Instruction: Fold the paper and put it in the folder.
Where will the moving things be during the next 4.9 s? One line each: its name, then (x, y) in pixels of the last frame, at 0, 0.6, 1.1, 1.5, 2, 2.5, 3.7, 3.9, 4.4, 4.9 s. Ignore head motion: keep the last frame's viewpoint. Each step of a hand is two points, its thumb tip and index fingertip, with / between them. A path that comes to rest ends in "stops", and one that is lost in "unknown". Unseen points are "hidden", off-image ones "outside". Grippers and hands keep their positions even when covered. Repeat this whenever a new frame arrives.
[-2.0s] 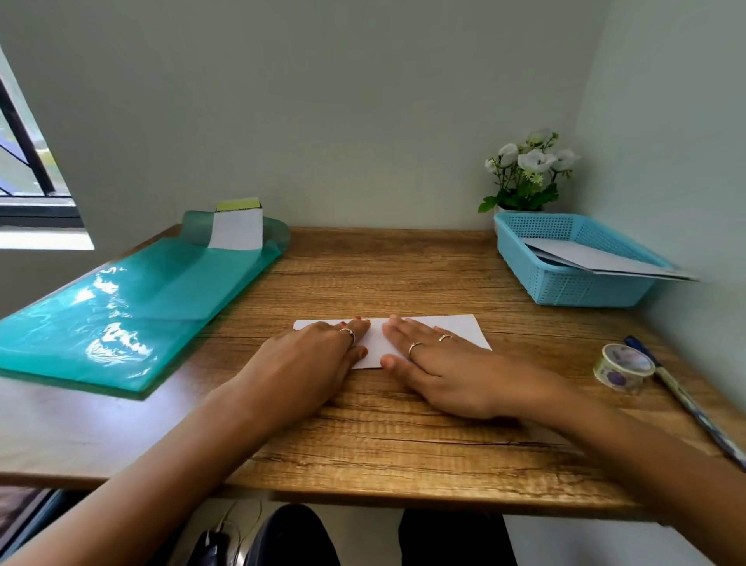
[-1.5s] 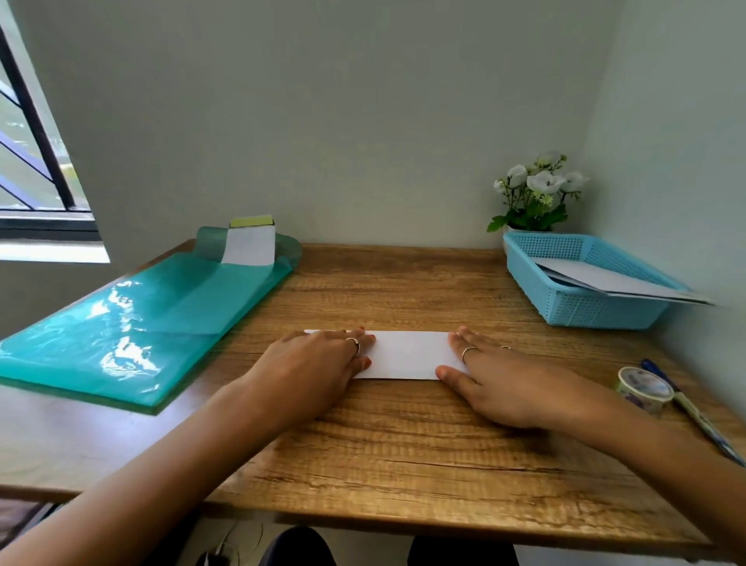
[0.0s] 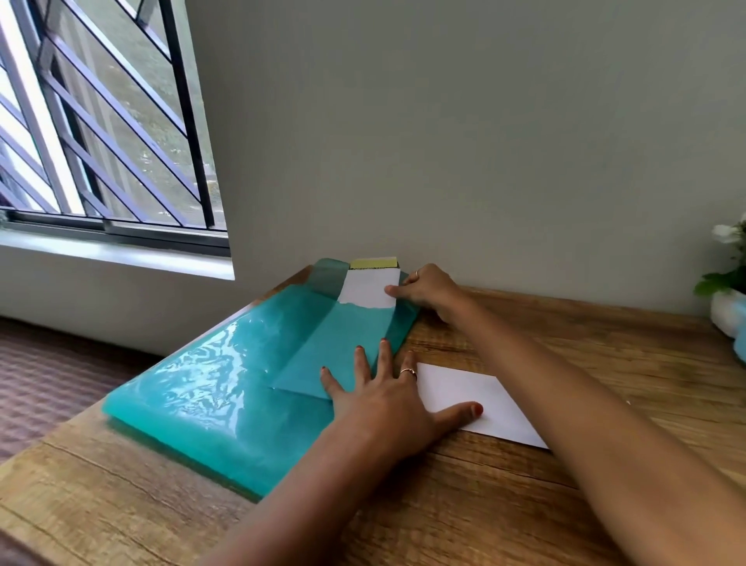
white envelope with yellow flap: (353, 321) (421, 240) (559, 205) (660, 266) (576, 339) (470, 310) (503, 335) (521, 325) (533, 345) (558, 380)
left hand: (475, 406)/(412, 343) (476, 406)/(412, 344) (480, 403)/(418, 348) (585, 362)/(508, 321) (515, 280)/(561, 309) (423, 256)/(450, 262) (449, 308)/(459, 308) (477, 301)/(494, 303) (525, 303)/(525, 320) (541, 317)/(533, 324)
right hand: (382, 286)/(400, 290) (471, 217)/(471, 221) (608, 216)/(608, 208) (625, 308)/(631, 308) (544, 391)/(525, 379) (572, 367)/(539, 361) (551, 390)/(542, 354) (555, 375)/(577, 316) (552, 383)/(516, 324) (589, 378)/(540, 320)

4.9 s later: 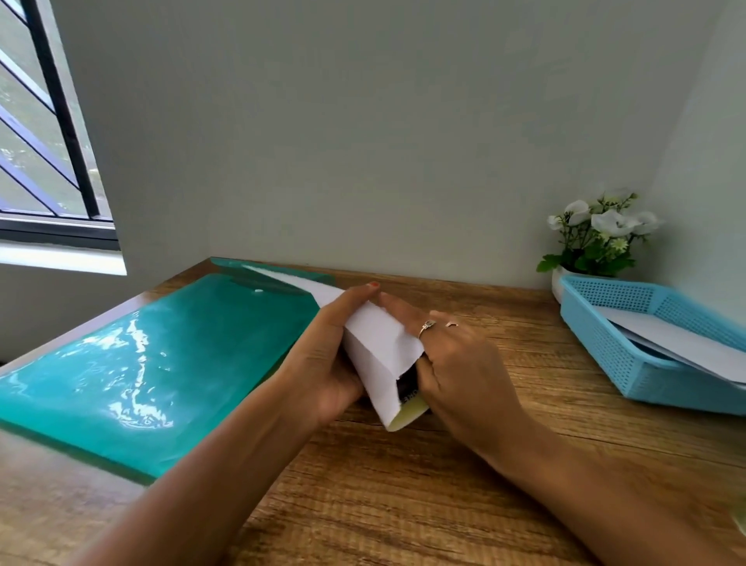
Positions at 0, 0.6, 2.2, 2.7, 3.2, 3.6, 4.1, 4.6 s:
folded white paper: (371, 383) (383, 379) (461, 370) (439, 365) (419, 364) (408, 376) (411, 354) hidden
white envelope with yellow flap: (364, 333) (295, 310) (268, 274) (251, 274) (271, 277) (287, 282) (301, 289) (332, 296)
left hand: (385, 289)/(390, 298) (307, 264)/(311, 277) (287, 248)/(314, 258) (281, 247)/(297, 257) (307, 257)/(318, 269) (315, 263)/(326, 270) (345, 275)/(350, 285) (390, 299)/(386, 298)
right hand: (420, 336)/(386, 291) (412, 402)/(414, 344) (466, 366)/(474, 395) (460, 354)/(468, 377) (432, 360)/(429, 383) (414, 342)/(407, 369) (424, 360)/(417, 356) (418, 364)/(413, 354)

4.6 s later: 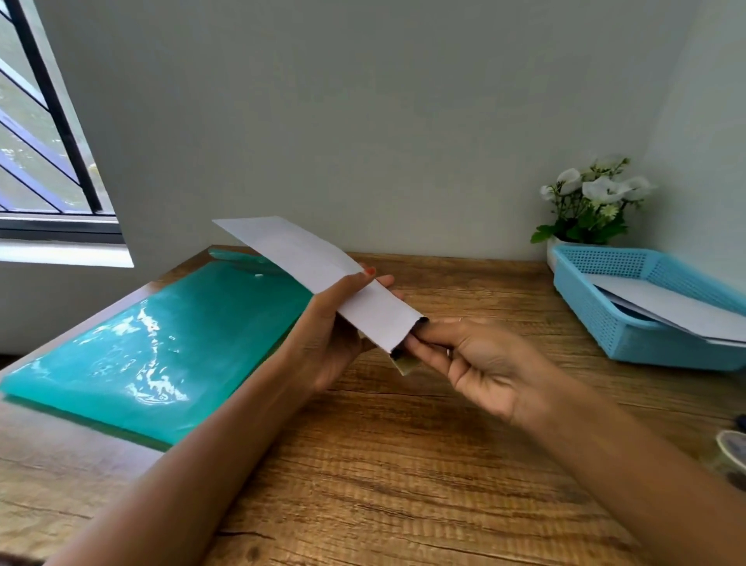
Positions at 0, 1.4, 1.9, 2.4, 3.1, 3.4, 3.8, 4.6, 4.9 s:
white envelope with yellow flap: (323, 274) (320, 273) (328, 267) (332, 272) (405, 217) (492, 184) (510, 360) (459, 377) (459, 372)
left hand: (378, 275)/(377, 274) (362, 277)/(356, 263) (369, 287)/(359, 265) (370, 286)/(368, 271) (402, 282)/(400, 265) (347, 301)/(365, 304) (377, 258)/(374, 247) (455, 364)/(465, 343) (456, 361)/(464, 339)
right hand: (407, 334)/(400, 326) (412, 322)/(407, 308) (397, 342)/(396, 331) (394, 337)/(391, 326) (528, 185)/(529, 172) (665, 84)/(654, 58) (516, 188)/(501, 176) (431, 285)/(419, 286) (437, 268)/(424, 263)

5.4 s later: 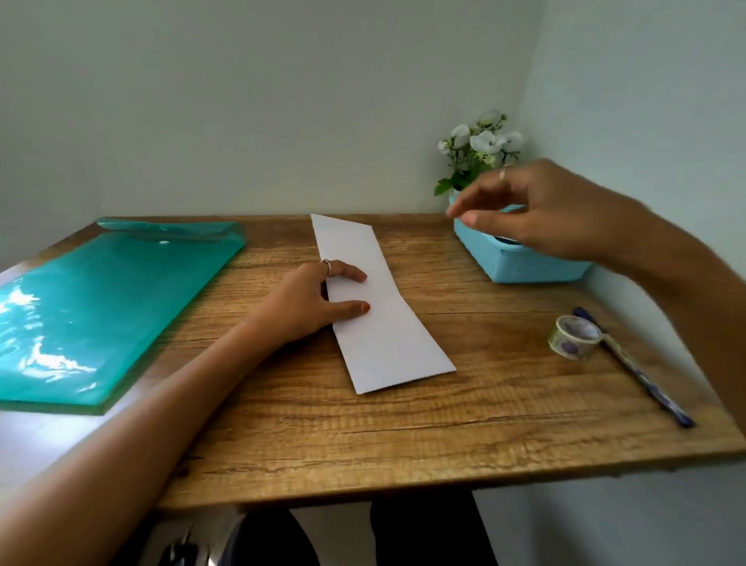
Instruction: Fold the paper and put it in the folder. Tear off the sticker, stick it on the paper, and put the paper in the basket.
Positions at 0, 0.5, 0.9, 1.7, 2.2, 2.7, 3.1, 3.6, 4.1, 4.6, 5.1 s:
white envelope with yellow flap: (371, 301) (372, 310) (376, 314) (376, 328) stops
roll of stickers: (575, 337) (575, 337) (542, 321) (406, 305) (403, 314) (400, 320) (403, 325) (405, 330) (405, 328) (404, 320) (381, 318)
left hand: (371, 301)/(368, 271) (369, 303)/(342, 260) (367, 304)/(345, 257) (399, 300)/(416, 272) (402, 306)/(418, 291) (403, 309)/(416, 300) (401, 317)/(414, 310) (402, 319)/(414, 315) (402, 319)/(419, 309) (403, 309)/(418, 300) (371, 302)/(379, 313)
right hand: (460, 220)/(442, 219) (571, 357)/(553, 328) (546, 341)/(545, 320) (422, 324)/(417, 288) (415, 322)/(398, 286) (412, 322)/(402, 307) (411, 328)/(406, 317) (417, 327)/(412, 326) (417, 328)/(412, 327) (420, 315)/(410, 308) (390, 309)/(376, 300)

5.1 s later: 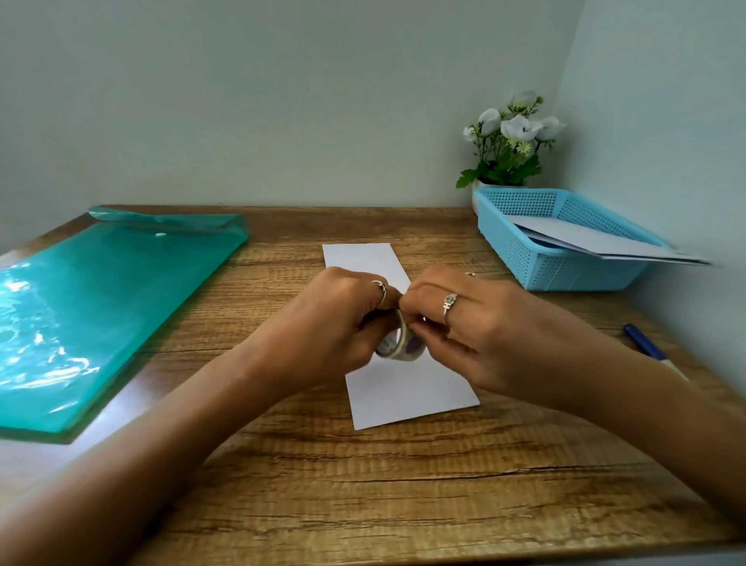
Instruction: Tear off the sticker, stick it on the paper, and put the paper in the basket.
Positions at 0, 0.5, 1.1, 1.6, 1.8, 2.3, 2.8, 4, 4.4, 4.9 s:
roll of stickers: (400, 336) (396, 324) (395, 319) (397, 316) (397, 317) (395, 318) (402, 317) (396, 330) (394, 315) (393, 317)
left hand: (388, 315)/(397, 328) (394, 308)/(408, 322) (383, 300)/(386, 321) (387, 297)/(387, 319) (388, 302)/(395, 314) (383, 300)/(387, 314) (392, 302)/(407, 303) (387, 309)/(388, 330) (391, 297)/(409, 300) (387, 299)/(396, 312)
right hand: (412, 329)/(394, 315) (406, 321)/(399, 308) (398, 313)/(396, 308) (402, 313)/(400, 309) (402, 317)/(402, 314) (403, 318)/(398, 312) (414, 310)/(407, 297) (405, 324)/(399, 310) (409, 312)/(398, 294) (412, 313)/(399, 304)

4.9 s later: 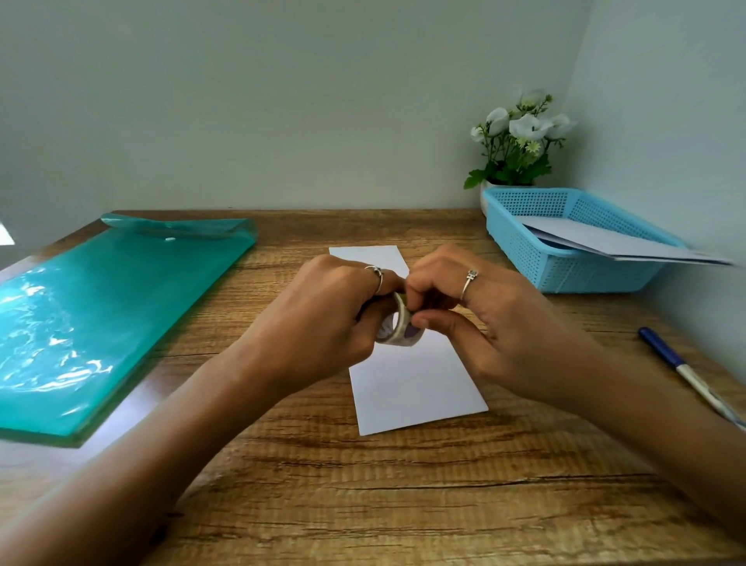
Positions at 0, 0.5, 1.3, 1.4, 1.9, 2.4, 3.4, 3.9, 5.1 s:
roll of stickers: (399, 321) (402, 320) (404, 313) (407, 309) (404, 317) (412, 302) (410, 308) stops
left hand: (392, 303)/(402, 316) (388, 307)/(413, 299) (391, 301)/(419, 289) (391, 295)/(422, 281) (386, 301)/(416, 291) (395, 290)/(426, 268) (389, 299)/(418, 278) (389, 294)/(418, 271) (385, 298)/(412, 274)
right hand: (418, 316)/(404, 308) (419, 317)/(414, 309) (420, 308)/(415, 306) (426, 302)/(423, 299) (420, 310)/(412, 304) (426, 306)/(427, 287) (419, 324)/(425, 291) (422, 323)/(431, 297) (415, 317)/(426, 299)

